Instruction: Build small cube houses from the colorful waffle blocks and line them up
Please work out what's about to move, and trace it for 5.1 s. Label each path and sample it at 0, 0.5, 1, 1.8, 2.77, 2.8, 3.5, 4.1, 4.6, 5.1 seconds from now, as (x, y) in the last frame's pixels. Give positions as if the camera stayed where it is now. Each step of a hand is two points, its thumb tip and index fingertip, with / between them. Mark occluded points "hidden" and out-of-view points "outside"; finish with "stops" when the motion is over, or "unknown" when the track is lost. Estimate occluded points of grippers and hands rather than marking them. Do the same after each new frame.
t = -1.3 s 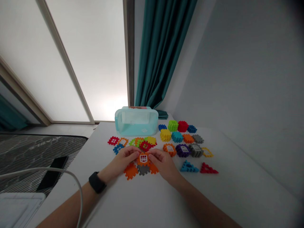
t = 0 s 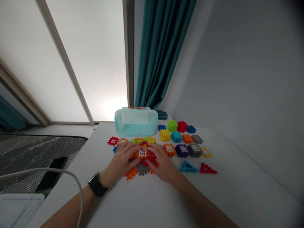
orange waffle tile with white window: (143, 152) (144, 155) (152, 150) (170, 146) stops
left hand: (139, 158)/(142, 149) (141, 161)/(144, 154) (139, 157)/(143, 150) (157, 153)/(159, 150) (163, 153)/(164, 154) (163, 153)/(164, 154) (163, 154)/(164, 154) (163, 154)/(164, 154) (162, 154)/(163, 153) (144, 151)/(146, 149)
right hand: (149, 160)/(144, 149) (149, 159)/(143, 151) (156, 155)/(151, 148) (174, 151)/(171, 146) (175, 153)/(171, 149) (175, 153)/(171, 149) (175, 153)/(171, 149) (175, 154)/(171, 149) (175, 152)/(170, 148) (167, 153)/(161, 150)

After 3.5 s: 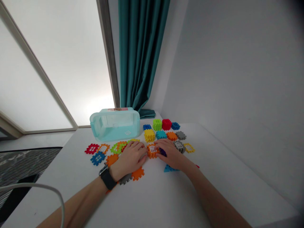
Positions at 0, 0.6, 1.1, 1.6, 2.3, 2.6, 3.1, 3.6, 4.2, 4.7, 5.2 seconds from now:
blue waffle tile with cross window: (98, 158) (98, 158) (98, 158) (98, 158) (103, 157) (102, 158) (103, 158) (120, 163) (122, 165) stops
left hand: (146, 157)/(147, 156) (146, 157)/(147, 157) (145, 157)/(146, 156) (125, 157)/(127, 154) (101, 160)/(106, 155) (100, 164)/(104, 154) (99, 165)/(104, 153) (112, 173)/(113, 167) (113, 176)/(116, 171) (112, 174)/(113, 160) (111, 176)/(113, 161)
right hand: (158, 154)/(154, 150) (158, 154)/(154, 150) (158, 153)/(153, 149) (149, 156)/(143, 153) (126, 169)/(120, 162) (125, 170)/(119, 164) (125, 171)/(119, 164) (124, 172)/(119, 161) (124, 174)/(119, 167) (126, 171)/(120, 165) (126, 171)/(120, 165)

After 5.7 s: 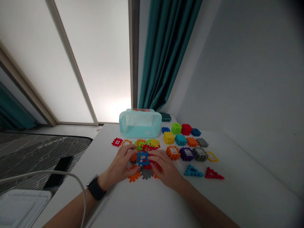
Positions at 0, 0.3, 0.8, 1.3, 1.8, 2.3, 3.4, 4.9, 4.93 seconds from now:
blue waffle tile with cross window: (143, 159) (143, 159) (145, 164) (146, 162) (146, 162) (144, 162) (145, 159) (157, 152) (159, 151)
left hand: (137, 166)/(139, 154) (137, 166)/(139, 154) (140, 167)/(141, 164) (142, 160)/(140, 160) (142, 161)/(140, 162) (142, 168)/(143, 159) (140, 166)/(141, 153) (153, 158)/(154, 146) (154, 158)/(155, 146)
right hand: (153, 164)/(146, 160) (152, 166)/(147, 161) (151, 165)/(148, 164) (149, 158)/(148, 159) (150, 160)/(149, 161) (153, 168)/(146, 165) (150, 165)/(146, 158) (164, 159)/(159, 153) (165, 158)/(160, 152)

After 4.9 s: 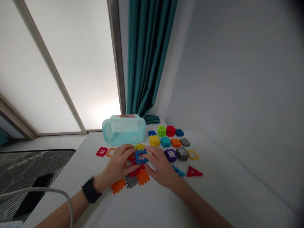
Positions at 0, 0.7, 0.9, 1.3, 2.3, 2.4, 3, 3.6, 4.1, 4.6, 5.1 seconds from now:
blue waffle tile with cross window: (142, 157) (170, 142) (177, 141) (183, 134) (180, 131) stops
left hand: (137, 164)/(137, 152) (167, 149)/(167, 139) (175, 145)/(174, 137) (174, 142)/(175, 135) (171, 141)/(174, 136) (171, 141)/(173, 136) (170, 141)/(173, 134) (170, 141)/(173, 134) (169, 142)/(172, 136) (168, 136)/(168, 135) (151, 131)/(152, 132)
right hand: (147, 164)/(142, 158) (176, 149)/(171, 143) (182, 147)/(177, 140) (188, 140)/(183, 134) (185, 135)/(182, 131) (185, 135)/(182, 131) (185, 136)/(182, 132) (185, 136)/(182, 132) (185, 133)/(181, 130) (179, 132)/(175, 126) (163, 135)/(159, 130)

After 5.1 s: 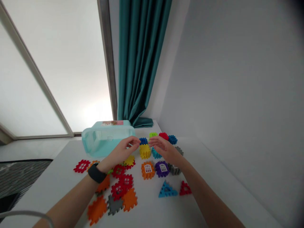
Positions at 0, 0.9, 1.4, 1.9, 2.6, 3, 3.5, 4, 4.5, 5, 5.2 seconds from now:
orange waffle tile with white window: (93, 164) (93, 164) (95, 168) (95, 170) (100, 168) (105, 177) (108, 180) (111, 180) (109, 177) stops
left hand: (140, 143)/(141, 144) (87, 172)/(96, 166) (90, 175)/(96, 167) (91, 179)/(95, 169) (93, 176)/(91, 174) (99, 185)/(96, 186) (102, 190)/(103, 184) (106, 190)/(106, 173) (104, 187)/(104, 172) stops
right hand: (153, 147)/(149, 141) (118, 168)/(112, 167) (116, 172)/(109, 173) (117, 173)/(109, 173) (112, 177)/(103, 165) (108, 176)/(107, 161) (107, 185)/(110, 171) (112, 185)/(112, 172) (115, 184)/(113, 171) (116, 186)/(110, 174) (116, 185)/(110, 174)

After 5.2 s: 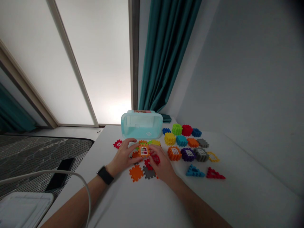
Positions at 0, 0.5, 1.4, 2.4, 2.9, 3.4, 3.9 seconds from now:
orange waffle tile with white window: (144, 151) (144, 151) (146, 155) (147, 152) (144, 148) (147, 151) (155, 149)
left hand: (141, 157)/(141, 146) (140, 157)/(141, 148) (142, 151)/(140, 157) (142, 155)/(144, 152) (141, 155)/(140, 143) (143, 158)/(142, 145) (140, 156)/(144, 146)
right hand: (151, 157)/(147, 147) (150, 157)/(145, 151) (149, 151)/(148, 154) (153, 153)/(149, 153) (149, 157)/(151, 143) (150, 157)/(148, 145) (158, 155)/(156, 151)

